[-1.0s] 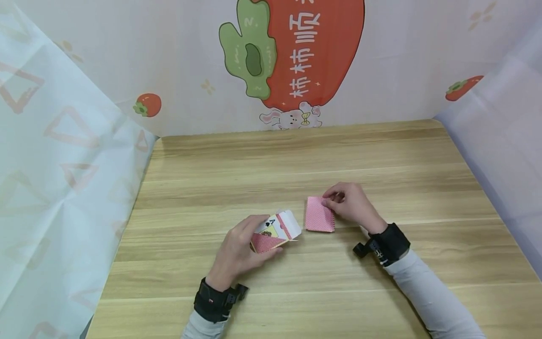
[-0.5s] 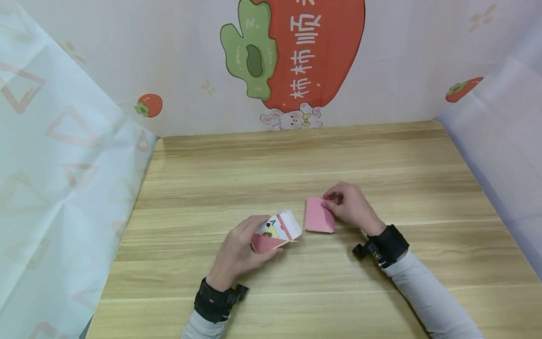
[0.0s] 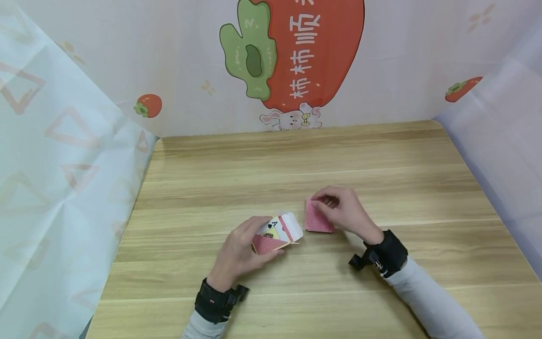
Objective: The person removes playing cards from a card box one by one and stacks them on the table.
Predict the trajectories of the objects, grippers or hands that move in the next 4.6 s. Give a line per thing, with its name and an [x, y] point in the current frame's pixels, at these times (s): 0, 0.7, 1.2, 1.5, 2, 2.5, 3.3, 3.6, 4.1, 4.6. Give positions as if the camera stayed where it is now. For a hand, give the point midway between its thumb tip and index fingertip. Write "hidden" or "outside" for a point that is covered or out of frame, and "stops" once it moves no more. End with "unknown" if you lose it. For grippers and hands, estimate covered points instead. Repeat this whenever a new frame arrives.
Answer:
red-backed playing card: hidden [293, 231] [292, 229] [295, 225] [307, 204] [319, 207] [319, 214] stops
right hand: [309, 205] [290, 238] [288, 235] [294, 226] [316, 197] [321, 195] [320, 202] [320, 203] [303, 208] [289, 237]

